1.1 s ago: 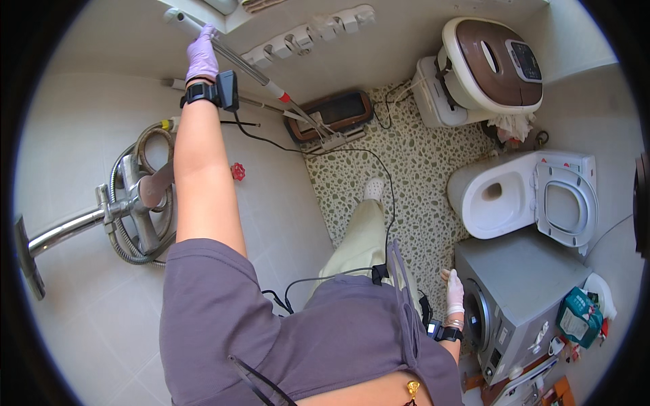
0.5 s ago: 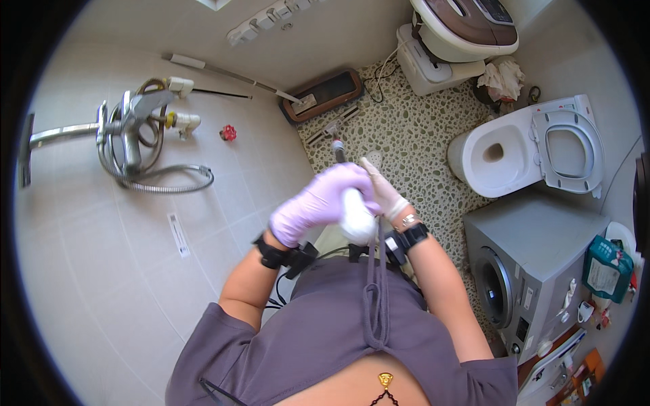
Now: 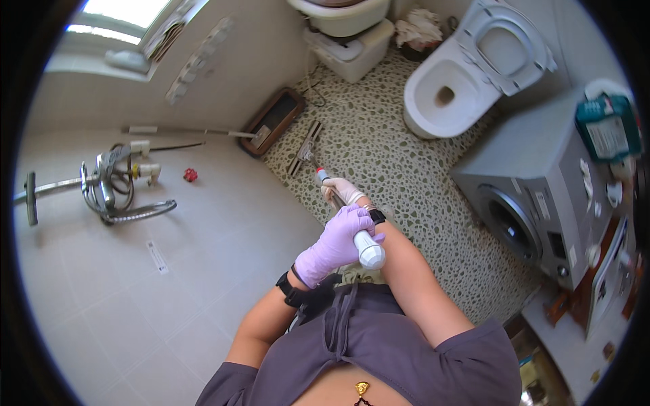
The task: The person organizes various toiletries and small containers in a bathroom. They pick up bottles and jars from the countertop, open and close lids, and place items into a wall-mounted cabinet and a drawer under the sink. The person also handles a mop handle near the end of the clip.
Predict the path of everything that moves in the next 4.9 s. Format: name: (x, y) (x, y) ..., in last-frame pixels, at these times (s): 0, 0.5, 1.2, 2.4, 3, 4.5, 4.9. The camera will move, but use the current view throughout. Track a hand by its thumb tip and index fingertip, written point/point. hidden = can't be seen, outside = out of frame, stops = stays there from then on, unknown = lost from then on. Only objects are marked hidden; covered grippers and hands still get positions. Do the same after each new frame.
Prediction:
long-handled floor squeegee with red collar: (321, 174) (453, 236) (484, 289) (428, 212) (446, 268) (361, 148) (349, 97)
left hand: (383, 238)/(371, 233) (449, 308)/(452, 308) (487, 294)/(485, 295) (364, 218)/(364, 219) (441, 294)/(445, 291) (262, 115)/(265, 116) (269, 58)/(270, 60)
right hand: (322, 180)/(325, 185) (411, 217)/(410, 222) (468, 270)/(465, 276) (382, 187)/(385, 194) (431, 252)/(428, 251) (323, 141)/(335, 158) (320, 91)/(323, 96)

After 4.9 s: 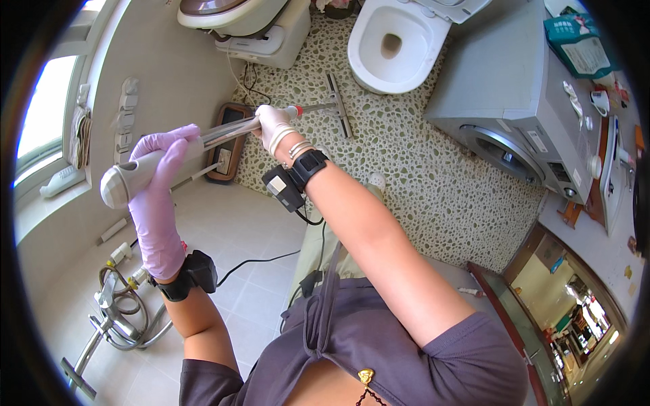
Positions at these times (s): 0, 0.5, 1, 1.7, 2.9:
long-handled floor squeegee with red collar: (295, 112) (291, 161) (301, 203) (311, 185) (392, 222)
left hand: (180, 143)/(183, 140) (279, 325)/(275, 312) (299, 342)/(277, 318) (327, 308)/(312, 293) (311, 334)/(314, 298)
right hand: (260, 109)/(265, 111) (277, 171)/(281, 178) (287, 230)/(289, 234) (310, 218)/(311, 219) (358, 227)/(354, 229)

